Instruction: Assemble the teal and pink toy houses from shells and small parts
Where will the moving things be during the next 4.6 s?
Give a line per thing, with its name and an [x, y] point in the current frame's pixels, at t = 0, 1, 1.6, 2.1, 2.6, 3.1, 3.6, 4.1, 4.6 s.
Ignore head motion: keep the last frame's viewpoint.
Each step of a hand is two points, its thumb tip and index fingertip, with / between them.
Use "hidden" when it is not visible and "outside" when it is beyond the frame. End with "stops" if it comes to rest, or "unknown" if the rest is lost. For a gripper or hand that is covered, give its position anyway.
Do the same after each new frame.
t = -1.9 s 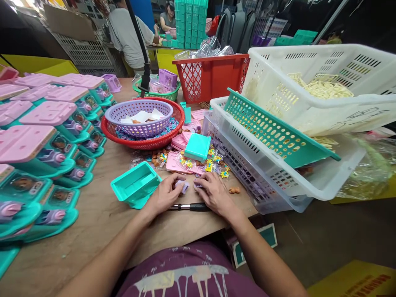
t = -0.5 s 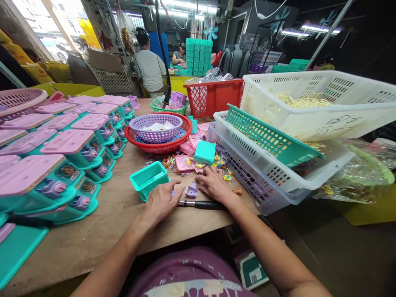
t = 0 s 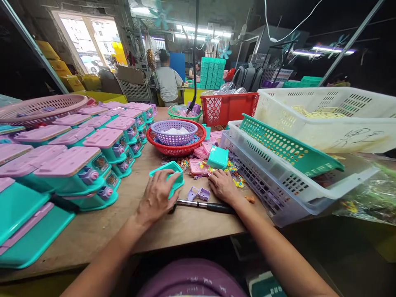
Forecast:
teal toy house shell: [168, 177] [177, 175] [175, 176] [176, 176] [176, 176] [176, 172] [177, 172] [178, 171] [169, 171]
left hand: [180, 188]/[181, 175] [178, 179]/[177, 167] [175, 176]/[178, 164] [174, 174]/[179, 166] [171, 186]/[173, 170] [175, 187]/[166, 184] [174, 187]/[169, 185] [175, 186]/[174, 184] [172, 185]/[166, 182]
right hand: [209, 181]/[210, 181] [206, 180]/[210, 182] [179, 169]/[177, 171] [178, 177]/[170, 170] [178, 175]/[179, 178] [175, 179]/[177, 182] [179, 181]/[180, 185] [183, 183]/[181, 185] [197, 195]/[198, 185]

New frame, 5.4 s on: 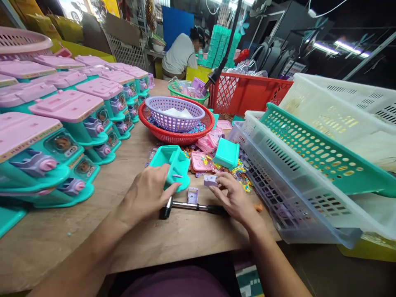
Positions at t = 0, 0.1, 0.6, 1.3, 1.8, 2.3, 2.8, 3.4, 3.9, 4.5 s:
teal toy house shell: [171, 166] [177, 163] [184, 168] [176, 165] [175, 164] [178, 167] [178, 167] [179, 167] [182, 169] [182, 167]
purple plastic chute piece: [210, 180] [210, 173] [192, 173] [192, 182] [196, 182] [195, 187] [193, 184] [194, 185] [196, 189] [195, 189]
small flat purple tab: [177, 176] [178, 169] [182, 169] [183, 173] [183, 176] [186, 181] [185, 181] hidden hidden hidden
left hand: [178, 181]/[169, 183] [183, 175]/[176, 176] [185, 185]/[186, 180] [180, 187]/[180, 173] [178, 181]/[180, 179] [180, 191]/[178, 175] [181, 189]/[180, 173] [184, 192]/[186, 176] [188, 188]/[188, 186] [187, 185]/[185, 191]
right hand: [211, 186]/[213, 191] [209, 181]/[208, 182] [191, 182]/[191, 164] [197, 190]/[195, 177] [199, 189]/[197, 174] [202, 193]/[196, 179] [199, 190]/[193, 176] [198, 191]/[195, 178] [196, 196]/[196, 184] [197, 195]/[193, 183]

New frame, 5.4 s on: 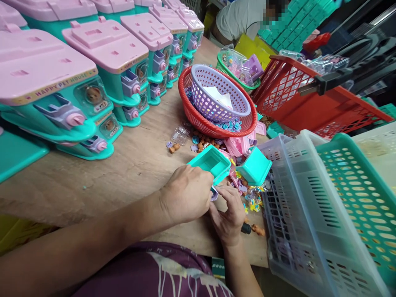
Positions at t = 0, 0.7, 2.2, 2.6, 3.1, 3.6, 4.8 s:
teal toy house shell: [210, 167] [210, 169] [174, 191] [173, 190] [170, 179] [180, 175] [196, 171]
purple plastic chute piece: [213, 194] [210, 193] [164, 215] [162, 213] [162, 193] [173, 168] [188, 186]
left hand: [210, 188]/[204, 193] [206, 195]/[203, 192] [166, 206]/[165, 167] [166, 204]/[165, 166] [160, 201]/[163, 149] [172, 176]/[172, 143] [218, 116]/[216, 117]
right hand: [210, 200]/[216, 190] [206, 198]/[212, 192] [167, 208]/[174, 195] [165, 207]/[178, 196] [167, 196]/[182, 182] [175, 169]/[186, 167] [230, 122]/[219, 121]

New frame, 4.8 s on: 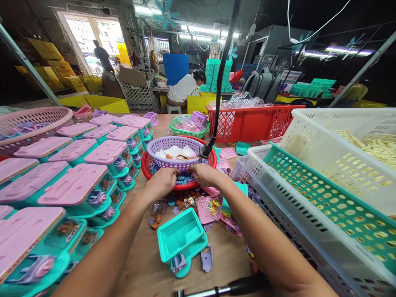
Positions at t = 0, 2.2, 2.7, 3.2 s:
round lavender basket: [176, 153] [155, 132] [160, 132] [160, 134]
left hand: [180, 176]/[179, 178] [154, 153]/[154, 152] stops
right hand: [194, 173]/[187, 175] [188, 169]/[185, 166] unknown

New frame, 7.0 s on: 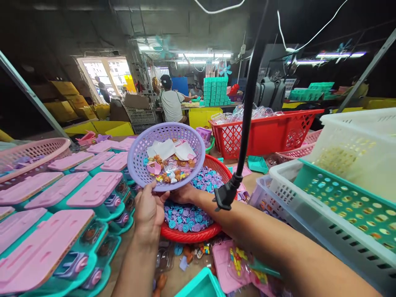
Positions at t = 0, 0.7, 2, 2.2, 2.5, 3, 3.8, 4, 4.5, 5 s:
teal toy house shell: [201, 287] [201, 287] outside outside outside outside outside outside outside outside
round lavender basket: [166, 156] [178, 182] [176, 186] stops
left hand: [157, 183]/[156, 181] [183, 213]/[171, 198] outside outside outside outside outside outside outside outside

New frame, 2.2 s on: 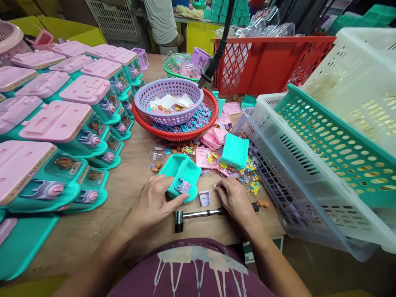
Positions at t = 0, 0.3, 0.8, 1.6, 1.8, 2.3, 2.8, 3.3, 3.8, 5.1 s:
teal toy house shell: [179, 177] [178, 175] [179, 175] [177, 174] [176, 174] [174, 174] [174, 174] [174, 175] [167, 184] [199, 178]
purple plastic chute piece: [183, 186] [180, 184] [181, 187] [183, 186] [184, 186] [184, 184] [187, 186] [187, 186] [173, 202] hidden
small pink knob: [215, 187] [196, 189] [187, 188] [188, 188] [189, 188] [188, 186] [193, 187] [191, 188] [179, 205] hidden
left hand: [187, 194]/[172, 199] [185, 190]/[175, 197] [184, 190]/[178, 196] [185, 191]/[178, 195] [185, 191]/[178, 194] [185, 192]/[180, 191] [188, 192]/[182, 193] [189, 192]/[183, 192] [179, 205]/[170, 204] [270, 187]/[277, 187]
right hand: [217, 186]/[217, 191] [200, 190]/[198, 192] [193, 190]/[189, 191] [194, 190]/[191, 192] [196, 189]/[191, 190] [195, 188]/[189, 190] [198, 187]/[195, 190] [197, 189]/[191, 190] [186, 208]/[179, 207] [237, 183]/[233, 176]

